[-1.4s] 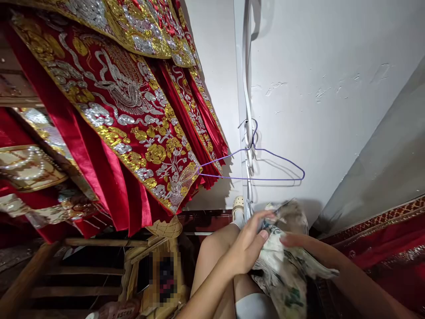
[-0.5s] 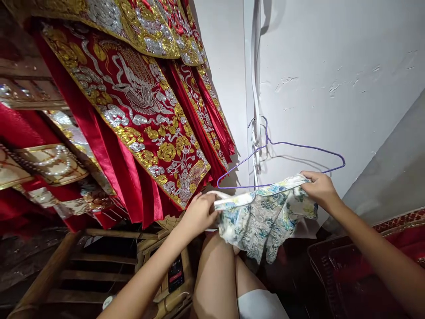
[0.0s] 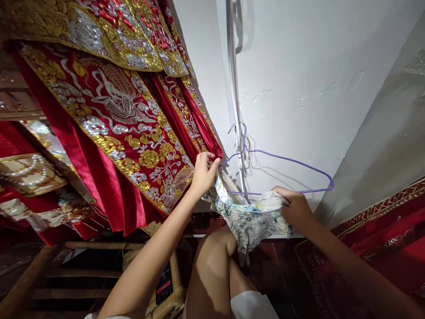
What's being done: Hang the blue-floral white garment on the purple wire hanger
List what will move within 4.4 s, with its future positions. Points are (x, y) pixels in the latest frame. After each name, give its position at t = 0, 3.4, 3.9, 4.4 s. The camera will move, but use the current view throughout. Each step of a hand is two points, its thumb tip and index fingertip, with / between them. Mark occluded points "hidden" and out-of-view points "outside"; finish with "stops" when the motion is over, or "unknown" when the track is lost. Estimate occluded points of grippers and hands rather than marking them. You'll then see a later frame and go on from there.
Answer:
blue-floral white garment: (251, 220) (234, 223) (235, 217) (259, 223)
purple wire hanger: (266, 168) (241, 165) stops
right hand: (279, 205)/(279, 205) (255, 244)/(252, 257) (259, 257)/(265, 279) (255, 280)/(263, 301)

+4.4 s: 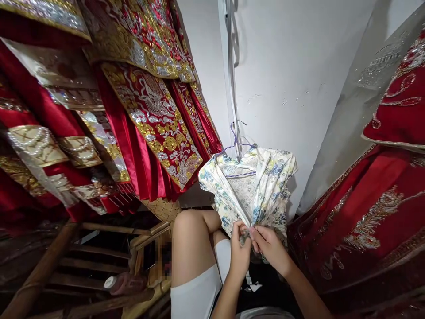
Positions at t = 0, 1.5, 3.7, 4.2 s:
blue-floral white garment: (251, 193) (240, 169) (234, 194) (236, 195)
left hand: (250, 232)/(247, 227) (232, 161)/(235, 166) (205, 209)/(196, 213) (198, 198)/(203, 198)
right hand: (247, 226)/(254, 243) (237, 166)/(241, 175) (241, 172)/(238, 171) (257, 173)/(255, 175)

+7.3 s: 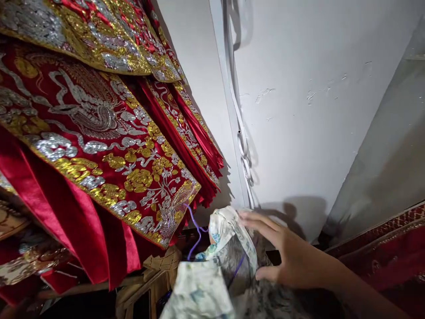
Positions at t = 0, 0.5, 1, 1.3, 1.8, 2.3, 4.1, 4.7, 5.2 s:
blue-floral white garment: (222, 270) (262, 221) (254, 221) (252, 228) (251, 231) (278, 223) (275, 285) (279, 301) (273, 260)
purple wire hanger: hidden (270, 164) (255, 174) stops
right hand: (257, 281)/(236, 230) (297, 196)/(306, 160) (267, 284)/(260, 281) (268, 274)/(280, 284) (286, 283)/(292, 295) (278, 282)/(281, 298) (270, 283)/(275, 297) (273, 270)/(267, 252) (279, 198)/(271, 181)

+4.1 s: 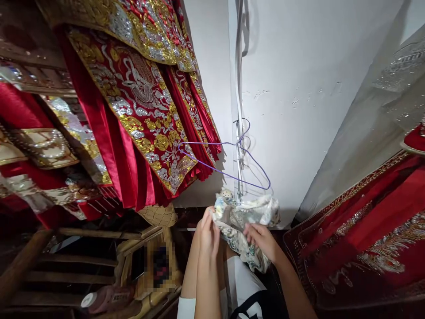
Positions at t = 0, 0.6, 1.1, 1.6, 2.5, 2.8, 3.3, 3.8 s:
blue-floral white garment: (246, 226) (245, 224) (247, 212) (239, 212) (247, 217) (246, 212) (249, 211) (258, 218)
purple wire hanger: (232, 159) (232, 159) (232, 159) (232, 159) (232, 159) (232, 159) (266, 160) (266, 159)
left hand: (213, 210)/(215, 214) (228, 207)/(237, 200) (228, 223)/(218, 227) (214, 214)/(201, 222) (197, 193)/(203, 189) (199, 178)/(197, 177) (216, 164)/(219, 164) (222, 171)/(222, 176)
right hand: (243, 225)/(245, 237) (245, 212)/(243, 205) (258, 171)/(254, 160) (261, 180)/(256, 179) (268, 184)/(265, 184) (266, 187)/(264, 186) (265, 190)/(262, 191) (266, 189)/(267, 189)

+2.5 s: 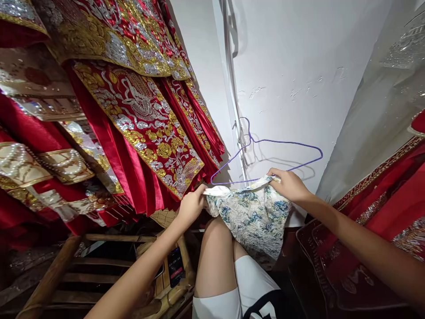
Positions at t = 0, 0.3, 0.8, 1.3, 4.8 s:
blue-floral white garment: (252, 217) (251, 212) (253, 211) (264, 218) (223, 216)
left hand: (202, 195)/(208, 192) (202, 182)/(201, 181) (218, 167)/(221, 166) (225, 172)/(225, 177) unknown
right hand: (272, 182)/(269, 183) (270, 185)/(268, 185) (268, 189)/(266, 190) (270, 188)/(271, 188) (223, 279)/(220, 213)

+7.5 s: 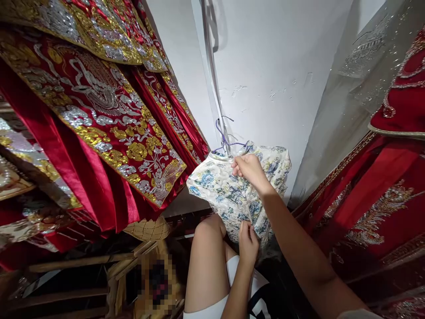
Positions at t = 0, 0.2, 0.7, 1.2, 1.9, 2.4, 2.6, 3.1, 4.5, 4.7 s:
blue-floral white garment: (240, 193) (242, 193) (240, 192) (228, 188) (247, 225) (254, 225) (243, 211) (231, 198) (239, 200) (240, 196)
left hand: (253, 227)/(255, 231) (250, 223)/(252, 227) (224, 159)/(227, 163) unknown
right hand: (234, 161)/(232, 168) (230, 157)/(229, 166) (228, 165)/(229, 175) (236, 207)/(237, 217) (242, 196)/(233, 211) (250, 205)/(250, 208) (249, 176)/(239, 174) (253, 166)/(252, 170) (269, 169)/(261, 172) (278, 144)/(267, 147)

